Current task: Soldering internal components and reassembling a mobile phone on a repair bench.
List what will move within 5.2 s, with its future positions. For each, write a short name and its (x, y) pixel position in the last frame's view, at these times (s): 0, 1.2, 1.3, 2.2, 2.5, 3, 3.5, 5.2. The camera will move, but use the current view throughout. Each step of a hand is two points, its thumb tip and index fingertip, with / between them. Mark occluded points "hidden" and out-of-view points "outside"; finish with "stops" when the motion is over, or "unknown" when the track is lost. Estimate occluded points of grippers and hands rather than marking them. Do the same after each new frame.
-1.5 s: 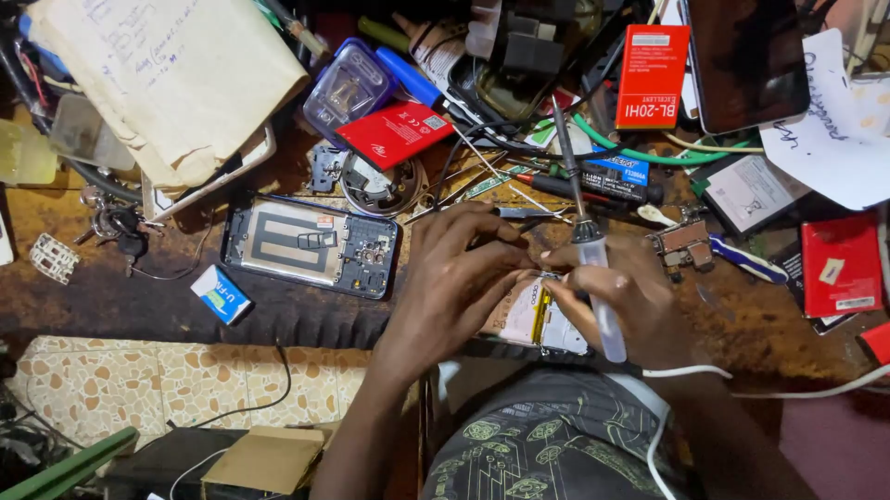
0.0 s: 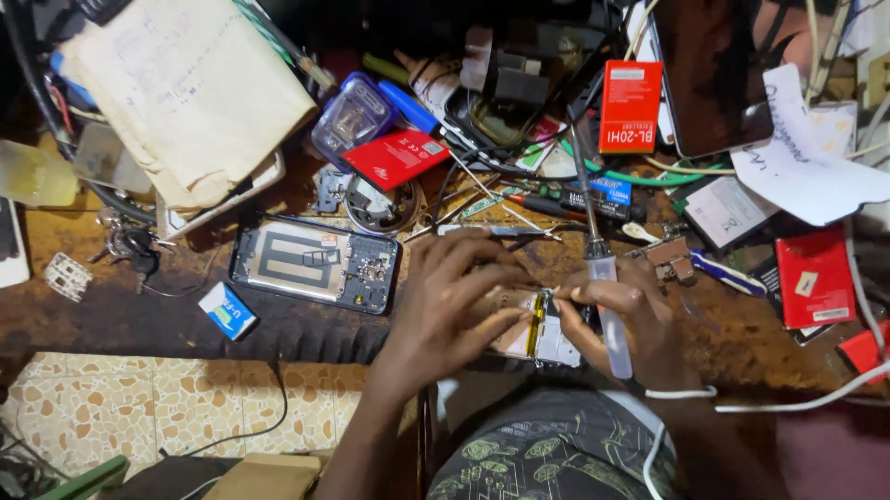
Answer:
soldering iron with translucent handle: (599, 264) (751, 365) (747, 364) outside outside outside (777, 425) (663, 388)
left hand: (525, 313)/(522, 279) (539, 320)/(548, 304) (535, 318)/(548, 302) (559, 329)/(561, 317) (555, 332)/(557, 319) (557, 330)/(557, 319) (538, 328)/(542, 317) (525, 307)/(543, 300)
right hand: (557, 298)/(582, 295) (872, 408)/(763, 360) (864, 402)/(761, 361) outside outside outside (809, 446)/(805, 424) (664, 404)/(644, 420)

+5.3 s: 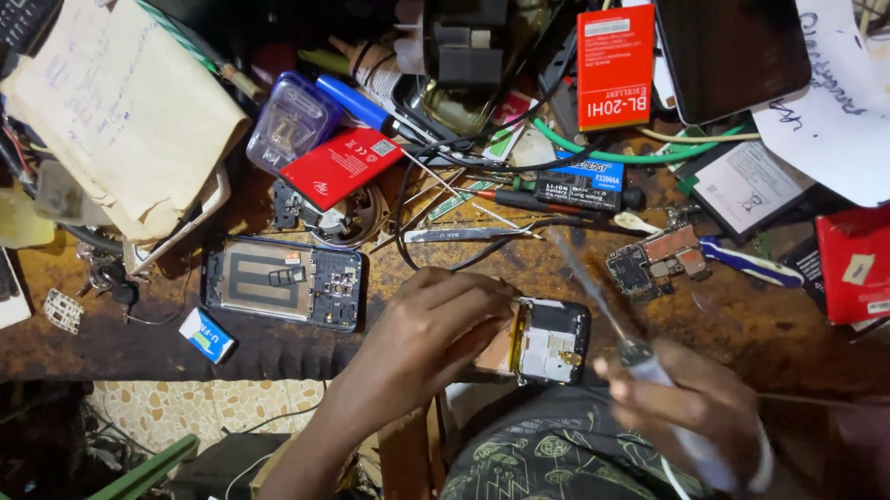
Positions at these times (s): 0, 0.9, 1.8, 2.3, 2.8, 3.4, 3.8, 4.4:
soldering iron with translucent handle: (642, 367) (558, 305) (760, 381) outside outside hidden hidden hidden
left hand: (499, 324)/(512, 306) (486, 335)/(494, 323) (493, 335)/(499, 315) (512, 310)/(513, 303) (541, 292)/(527, 289) (517, 293)/(510, 286) (514, 288)/(499, 285) (506, 285)/(495, 281)
right hand: (625, 414)/(634, 401) (517, 343)/(547, 334) (723, 395)/(708, 392) outside outside (749, 350)/(785, 321) (718, 335)/(719, 319) (560, 298)/(559, 291)

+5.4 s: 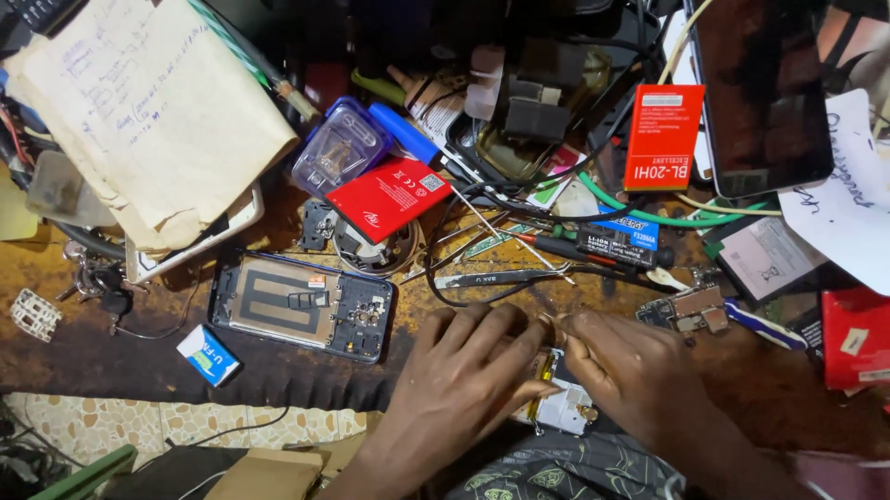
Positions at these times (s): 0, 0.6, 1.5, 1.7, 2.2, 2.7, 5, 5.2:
soldering iron with translucent handle: hidden hidden hidden hidden hidden hidden (820, 409) (720, 390)
left hand: (558, 385)/(540, 325) (550, 382)/(540, 328) (548, 377)/(539, 328) (531, 375)/(539, 330) (517, 352)/(531, 318) (507, 340)/(521, 331) (546, 347)/(553, 342) (540, 350)/(547, 344)
right hand: (575, 338)/(570, 340) (567, 345)/(563, 340) (572, 342)/(566, 349) (579, 348)/(580, 359) (590, 344)/(586, 315) (574, 370)/(569, 336) (849, 424)/(826, 425) (772, 448)/(764, 388)

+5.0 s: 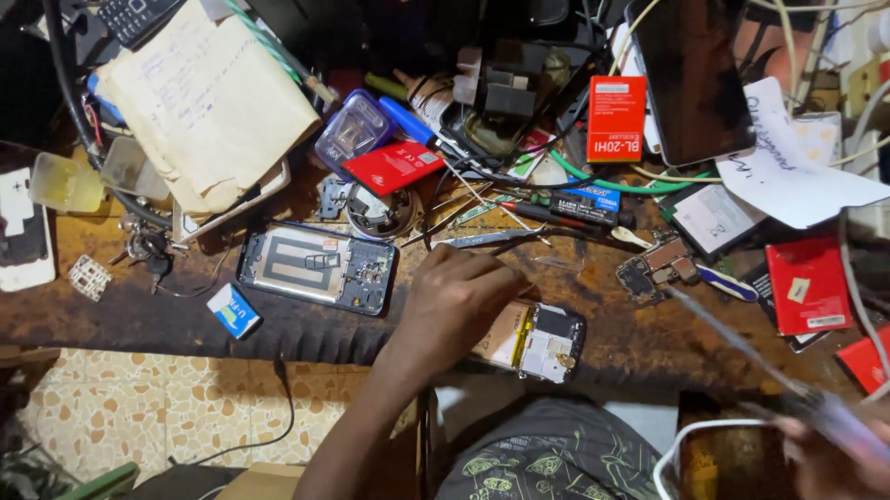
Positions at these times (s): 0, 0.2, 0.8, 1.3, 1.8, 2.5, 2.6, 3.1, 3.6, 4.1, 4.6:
soldering iron with translucent handle: (814, 407) (683, 343) (647, 335) (640, 334) (634, 333) (633, 332) (632, 331) (635, 339) (639, 341) (655, 336) (654, 343)
left hand: (519, 290)/(524, 282) (515, 295)/(521, 289) (517, 281)/(519, 275) (515, 281)/(515, 280) (516, 284)/(519, 279) (512, 282)/(517, 280) (513, 282)/(517, 280) (510, 282)/(518, 281) (506, 284)/(518, 279) (521, 275)/(516, 274) (523, 272)/(523, 266)
right hand: (843, 420)/(821, 423) (728, 388)/(722, 340) (657, 348)/(649, 357) (660, 350)/(675, 332) (646, 345)/(646, 348) (639, 345)/(650, 372) (637, 344)/(666, 379) (651, 357)/(649, 339) (659, 363)/(663, 344) (680, 351)/(675, 345) (675, 362)/(685, 337)

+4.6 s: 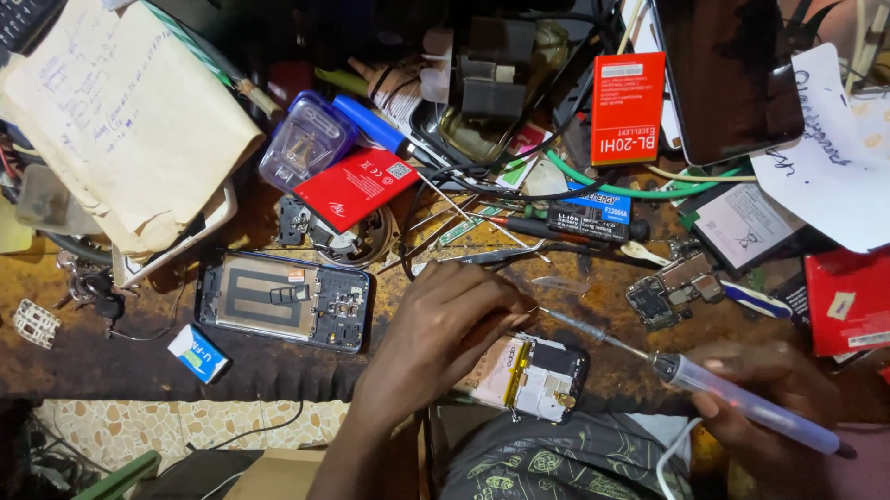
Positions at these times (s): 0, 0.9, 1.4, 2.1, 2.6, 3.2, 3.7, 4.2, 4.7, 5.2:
soldering iron with translucent handle: (676, 369) (692, 363) (710, 357) (730, 306) (723, 335) (716, 358) (698, 374) (678, 377) (675, 379) (672, 382)
thin piece of solder wire: (161, 335) (161, 335) (161, 335) (161, 335) (168, 297) (151, 317) (264, 332) (384, 348) (511, 365) (514, 358)
left hand: (523, 318)/(522, 307) (528, 324)/(520, 312) (502, 342)/(495, 330) (198, 442)/(190, 430) (172, 305)/(161, 311) (143, 346)/(147, 356) (494, 362)/(496, 357) (495, 378)/(488, 370) (497, 376)/(490, 368) (502, 375)/(495, 365)
right hand: (700, 393)/(713, 365) (718, 388)/(736, 365) (734, 387)/(755, 365) (746, 316)/(721, 323) (748, 355)/(775, 336) (744, 384)/(767, 364) (724, 401)/(744, 378) (699, 400)/(717, 380) (695, 404)/(717, 385) (693, 405)/(714, 387)

